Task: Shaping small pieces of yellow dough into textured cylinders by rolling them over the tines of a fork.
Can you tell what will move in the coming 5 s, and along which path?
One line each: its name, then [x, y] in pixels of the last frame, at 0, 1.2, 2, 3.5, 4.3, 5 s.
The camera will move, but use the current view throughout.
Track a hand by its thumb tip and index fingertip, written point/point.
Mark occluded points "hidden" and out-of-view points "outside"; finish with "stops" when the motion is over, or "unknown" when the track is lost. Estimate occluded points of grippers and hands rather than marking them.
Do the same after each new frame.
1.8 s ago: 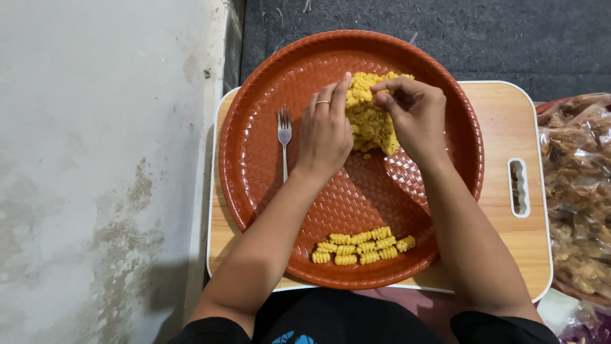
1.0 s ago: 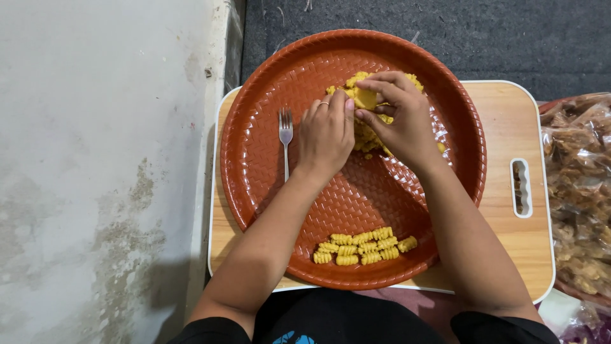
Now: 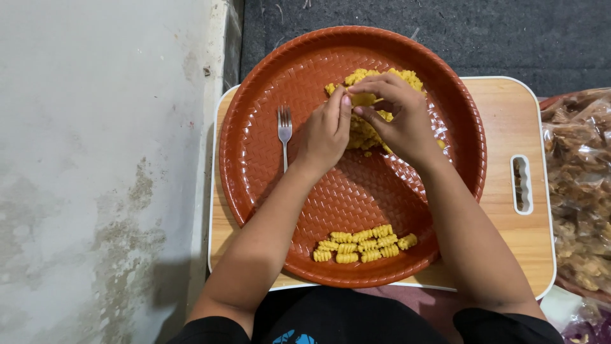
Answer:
small yellow dough ball: [362, 98] [398, 82] [392, 78] [398, 81] hidden hidden
left hand: [350, 99]/[354, 102] [357, 102]/[349, 111] [364, 115]/[345, 115] [359, 110]/[349, 116] [340, 117]/[351, 108] [344, 120]/[357, 112]
right hand: [355, 104]/[351, 85] [387, 77]/[382, 69] [379, 89]/[385, 77] [393, 77]/[383, 71] [397, 80]/[392, 77] [396, 78]/[389, 85]

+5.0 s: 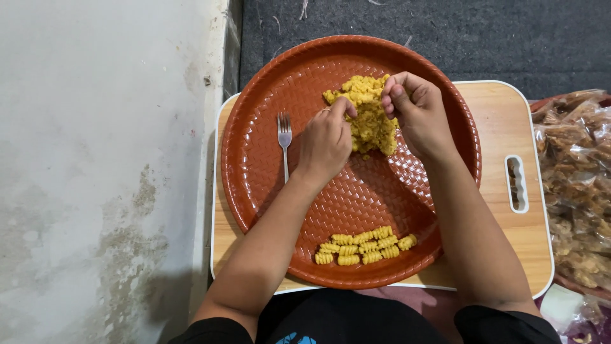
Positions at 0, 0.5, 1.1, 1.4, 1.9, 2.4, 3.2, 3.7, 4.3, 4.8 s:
small yellow dough ball: hidden [381, 92] [377, 82] [379, 95] [378, 93] [364, 97] [355, 146] hidden hidden hidden
left hand: [342, 124]/[354, 116] [339, 124]/[351, 116] [330, 112]/[342, 106] [334, 116]/[344, 108] [334, 113]/[343, 108] [325, 113]/[342, 103] [362, 107]/[388, 83] [341, 122]/[403, 90] [330, 113]/[389, 85] [334, 131]/[368, 75]
right hand: [391, 83]/[384, 90] [379, 90]/[369, 77] [369, 89]/[367, 70] [371, 94]/[367, 86] [368, 95]/[365, 85] [367, 93]/[358, 85] [355, 127]/[351, 94] [319, 207]/[313, 135] [321, 206]/[310, 128] [301, 237]/[273, 174]

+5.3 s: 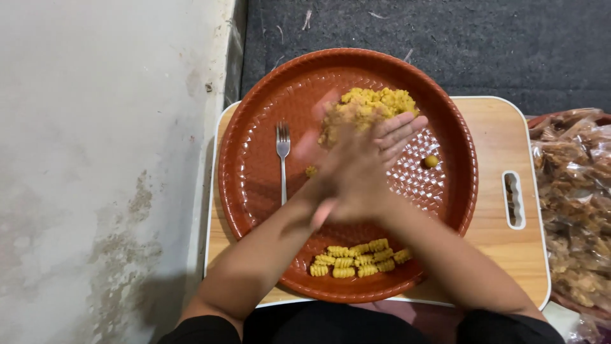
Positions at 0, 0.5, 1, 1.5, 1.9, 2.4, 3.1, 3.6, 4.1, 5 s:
small yellow dough ball: hidden hidden hidden hidden hidden hidden hidden [335, 134] [388, 110] hidden
left hand: [322, 183]/[346, 117] [332, 130]/[375, 96] [336, 149]/[378, 100] [356, 124]/[359, 123] [335, 162]/[377, 100] [323, 113]/[373, 107] [348, 124]/[388, 102] [337, 113]/[365, 85] [331, 107]/[350, 77] [308, 102]/[327, 97]
right hand: [304, 246]/[284, 167] [325, 185]/[315, 119] [311, 205]/[308, 127] [324, 177]/[326, 99] [312, 193]/[302, 114] [317, 202]/[307, 131] [319, 174]/[310, 111] [334, 144]/[334, 121] [373, 111]/[371, 102] [397, 142]/[393, 117]

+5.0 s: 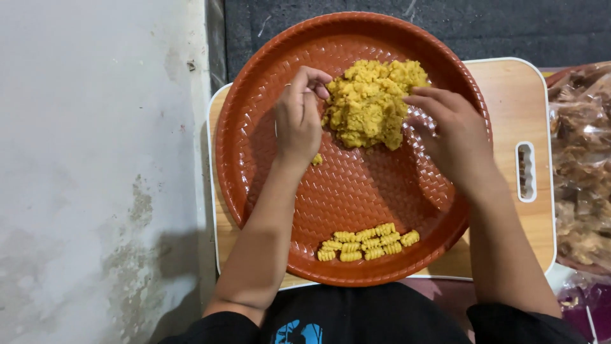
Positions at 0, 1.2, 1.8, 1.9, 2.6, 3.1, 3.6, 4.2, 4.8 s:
handful of yellow dough: hidden hidden hidden hidden [393, 76] [392, 76] [402, 84] [420, 78] [358, 88]
left hand: [307, 91]/[329, 84] [309, 101]/[332, 87] [310, 100]/[331, 88] [311, 101]/[331, 89] [307, 101]/[328, 88] [315, 103]/[337, 91] [314, 104]/[336, 93] [332, 106]/[349, 94] [350, 110]/[346, 87]
right hand: [407, 126]/[402, 98] [377, 96]/[368, 85] [360, 116]/[349, 106] [365, 111]/[352, 101] [398, 58]/[370, 48] [383, 75]/[379, 70] [423, 43]/[403, 80] [451, 35]/[419, 87] [352, 96]/[354, 68]

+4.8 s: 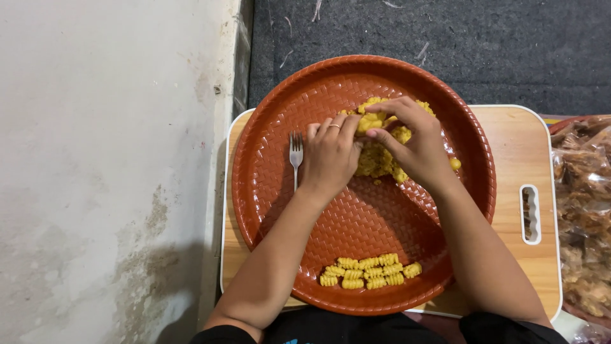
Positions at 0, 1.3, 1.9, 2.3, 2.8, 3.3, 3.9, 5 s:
small yellow dough ball: hidden hidden [419, 101] [406, 105] hidden hidden hidden [355, 194]
left hand: [362, 142]/[360, 121] [376, 137]/[364, 119] [382, 141]/[372, 115] [376, 138]/[370, 117] [343, 145]/[368, 104] [365, 148]/[380, 129] [347, 180]/[366, 126] [372, 144]/[403, 132]
right hand: [364, 131]/[368, 106] [379, 122]/[380, 110] [406, 101]/[406, 94] [399, 103]/[393, 102] [383, 119]/[381, 111] [336, 179]/[335, 120] [303, 280]/[264, 229] [318, 293]/[278, 243]

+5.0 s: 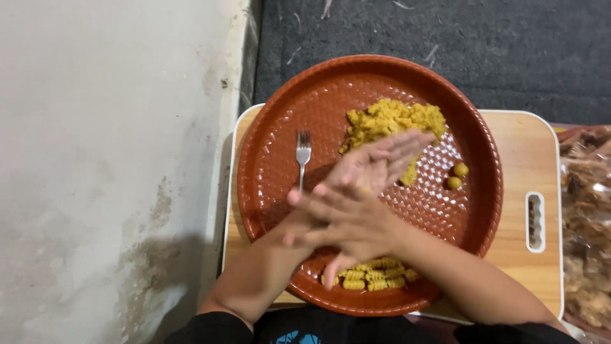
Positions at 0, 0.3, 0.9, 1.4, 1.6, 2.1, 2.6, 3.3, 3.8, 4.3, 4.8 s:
small yellow dough ball: [366, 191] hidden hidden hidden hidden hidden hidden hidden hidden [448, 98] [453, 156]
left hand: [385, 141]/[417, 130] [385, 141]/[416, 124] [373, 114]/[426, 109] [369, 194]/[395, 122] [373, 162]/[402, 124] [363, 146]/[418, 120] [372, 156]/[406, 124] [369, 129]/[399, 114] [349, 127]/[372, 83] [344, 125]/[362, 108] [337, 124]/[348, 112]
right hand: [324, 288]/[286, 237] [337, 246]/[317, 191] [335, 240]/[317, 188] [331, 253]/[304, 183] [338, 218]/[320, 140] [321, 220]/[312, 171] [335, 201]/[334, 123] [325, 225]/[309, 158] [345, 156]/[337, 143] [457, 94]/[439, 85] [450, 163]/[455, 152]

